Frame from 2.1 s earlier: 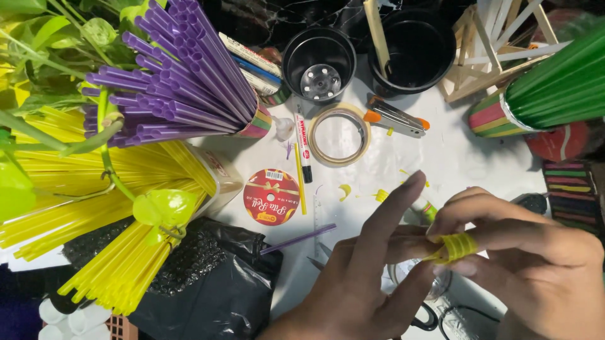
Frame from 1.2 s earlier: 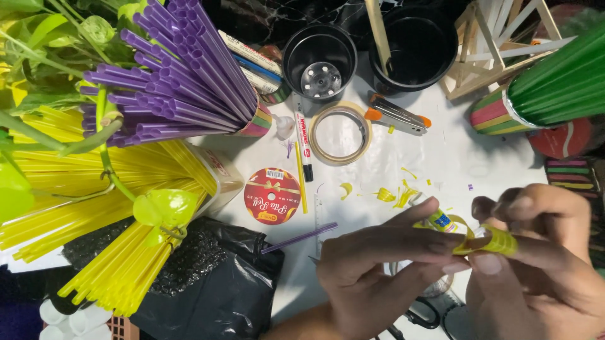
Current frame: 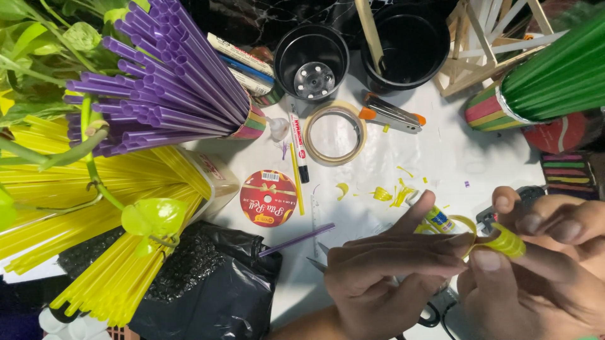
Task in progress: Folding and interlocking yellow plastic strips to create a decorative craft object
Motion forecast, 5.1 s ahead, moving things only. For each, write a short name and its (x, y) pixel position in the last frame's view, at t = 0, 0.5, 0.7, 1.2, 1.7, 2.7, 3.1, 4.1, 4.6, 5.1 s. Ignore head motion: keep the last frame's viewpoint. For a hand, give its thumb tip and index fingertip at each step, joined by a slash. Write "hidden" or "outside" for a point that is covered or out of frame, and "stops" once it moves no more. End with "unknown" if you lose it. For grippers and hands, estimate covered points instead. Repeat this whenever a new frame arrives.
curled yellow plastic strip: (466, 225) (463, 218) (459, 217) (457, 217) (445, 204) (423, 199) (429, 194) (442, 198) stops
curled yellow plastic strip: (506, 243) (495, 238) (489, 234) (480, 226) (477, 222) (444, 223) (431, 224) hidden hidden hidden
left hand: (455, 264)/(456, 262) (449, 258)/(446, 260) (433, 243)/(443, 255) (436, 243)/(438, 237) (425, 235)/(433, 235) (415, 218)/(422, 213) (425, 226)/(420, 215) (421, 224)/(437, 214) (427, 219)/(435, 204) (423, 215)/(431, 196)
right hand: (479, 242)/(492, 251) (460, 238)/(484, 243) (460, 232)/(485, 233) (471, 243)/(474, 238) (446, 226)/(471, 226) (438, 219)/(433, 209) (434, 208)/(446, 208) (455, 211)/(454, 209) (461, 205)/(458, 200) (454, 203)/(450, 190)

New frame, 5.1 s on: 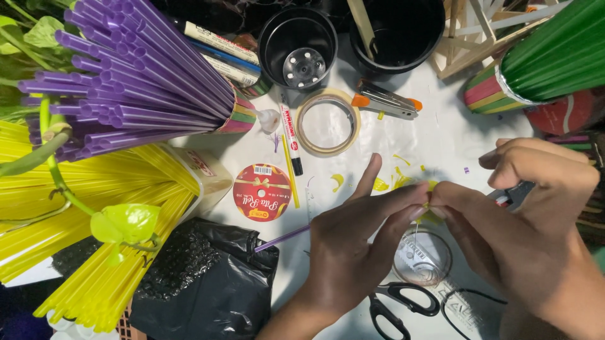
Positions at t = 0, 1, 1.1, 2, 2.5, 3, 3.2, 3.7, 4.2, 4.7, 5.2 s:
curled yellow plastic strip: (432, 187) (424, 176) (424, 176) (429, 185) (437, 187) (433, 188) (433, 186) (435, 190) (430, 194) (432, 205) (437, 204)
curled yellow plastic strip: hidden hidden hidden (432, 200) (434, 206) (438, 213) (446, 214) (430, 215) (432, 221) (459, 223) (487, 226)
left hand: (414, 209)/(421, 189) (413, 202)/(415, 184) (412, 201)/(414, 182) (409, 204)/(408, 182) (414, 206)/(418, 190) (416, 208)/(424, 197) (411, 209)/(419, 198) (408, 215)/(413, 200) (428, 228)/(428, 213) (432, 231)/(429, 224) (434, 229)/(428, 217)
right hand: (447, 195)/(443, 181) (446, 177)/(439, 175) (439, 178)/(433, 179) (457, 202)/(446, 181) (446, 212)/(459, 201) (448, 216)/(447, 200) (437, 231)/(448, 203) (443, 217)/(447, 208) (448, 217)/(447, 214) (452, 226)/(445, 224) (466, 232)/(475, 216)

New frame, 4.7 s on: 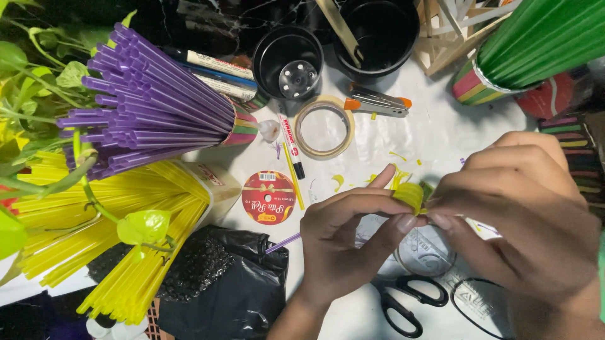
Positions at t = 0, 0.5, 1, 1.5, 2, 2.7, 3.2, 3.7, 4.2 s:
curled yellow plastic strip: (409, 195) (416, 193) (408, 189) (419, 194) stops
curled yellow plastic strip: (438, 210) (464, 210) (451, 220) (475, 222) (460, 219) (458, 214) (467, 211) (459, 206) (462, 207)
left hand: (412, 219)/(408, 212) (415, 217)/(409, 206) (402, 215)/(400, 206) (405, 224)/(403, 211) (410, 227)/(414, 213) (415, 222)/(412, 211) (416, 218)/(414, 208) (418, 215)/(418, 205) (417, 218)/(422, 210)
right hand: (430, 213)/(429, 212) (447, 218)/(451, 202) (435, 250)/(445, 205) (458, 207)/(449, 204) (447, 206)/(444, 199) (443, 218)/(442, 207) (455, 204)/(446, 197) (442, 209)/(435, 200) (448, 208)/(435, 205)

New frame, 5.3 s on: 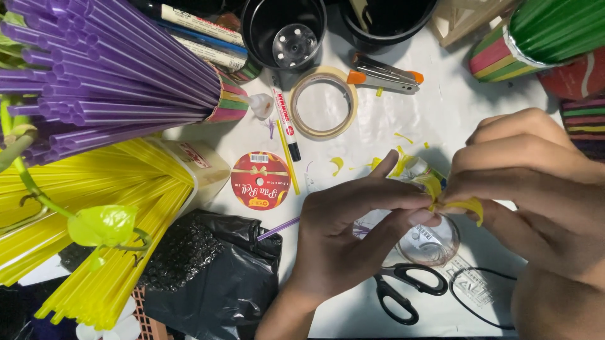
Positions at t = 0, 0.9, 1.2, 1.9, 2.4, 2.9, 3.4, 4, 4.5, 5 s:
curled yellow plastic strip: (431, 186) (427, 182) (422, 177) (431, 173) (432, 178) (415, 168) (422, 190) (427, 192) (427, 190) (435, 188)
curled yellow plastic strip: (468, 206) (465, 203) (461, 205) (461, 206) (467, 207) (428, 203) (447, 206) (442, 220) (459, 218) (436, 234)
left hand: (422, 213)/(426, 206) (432, 210)/(430, 194) (424, 208)/(421, 192) (421, 204)/(416, 188) (428, 208)/(423, 190) (407, 201)/(403, 193) (420, 208)/(414, 197) (427, 218)/(427, 207) (432, 220)/(433, 205) (407, 216)/(418, 216)
right hand: (461, 198)/(443, 188) (459, 191)/(436, 188) (450, 189)/(435, 177) (444, 195)/(443, 193) (447, 196)/(447, 187) (442, 201)/(436, 181) (441, 220)/(457, 194) (454, 217)/(455, 202) (465, 228)/(457, 199) (478, 237)/(457, 202)

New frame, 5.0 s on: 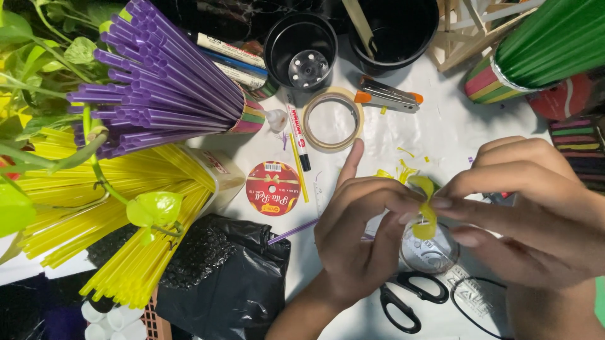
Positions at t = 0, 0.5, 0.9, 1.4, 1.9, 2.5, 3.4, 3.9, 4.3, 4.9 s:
curled yellow plastic strip: (423, 186) (436, 196) (428, 193) (426, 196) (432, 194) (441, 199) (431, 190) (436, 204) (440, 217) (448, 208)
curled yellow plastic strip: (425, 227) (426, 235) (428, 232) (432, 236) (422, 230) (427, 230) (418, 228) (415, 229) (423, 239) (441, 240)
left hand: (399, 209)/(410, 210) (413, 210)/(422, 209) (417, 214)/(426, 207) (428, 220)/(425, 211) (417, 211)/(423, 204) (422, 214)/(427, 209) (418, 215)/(423, 207) (413, 222)/(416, 218) (421, 229)/(423, 220) (420, 227)/(425, 222)
right hand: (462, 230)/(444, 200) (442, 222)/(444, 211) (449, 211)/(443, 203) (455, 208)/(439, 200) (444, 222)/(436, 209) (444, 228)/(435, 206) (441, 215)/(433, 216) (442, 216)/(432, 221) (465, 234)/(431, 227) (455, 223)/(460, 211)

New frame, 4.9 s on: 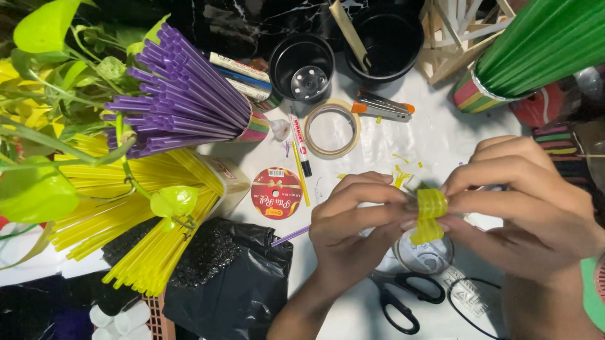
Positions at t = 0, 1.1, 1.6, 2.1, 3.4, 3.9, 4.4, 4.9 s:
curled yellow plastic strip: (431, 202) (359, 163) (361, 165) (416, 198) (430, 223) (431, 228) (435, 230) (427, 220)
curled yellow plastic strip: (426, 230) (360, 189) (364, 187) (417, 227) (429, 250) (433, 255) (433, 258) (429, 249)
curled yellow plastic strip: hidden hidden hidden (483, 211) (467, 242) (465, 241) (469, 246) (464, 239)
left hand: (407, 219)/(411, 214) (344, 179)/(347, 175) (348, 183)/(353, 175) (397, 221)/(400, 207) (401, 237)/(409, 230) (403, 238)/(415, 230) (408, 240)/(415, 232) (403, 235)/(413, 226)
right hand: (439, 216)/(443, 205) (408, 181)/(403, 172) (399, 193)/(381, 176) (451, 224)/(468, 224) (451, 233)/(464, 225) (462, 218)/(458, 219) (455, 223)/(459, 222) (456, 209)/(453, 214)

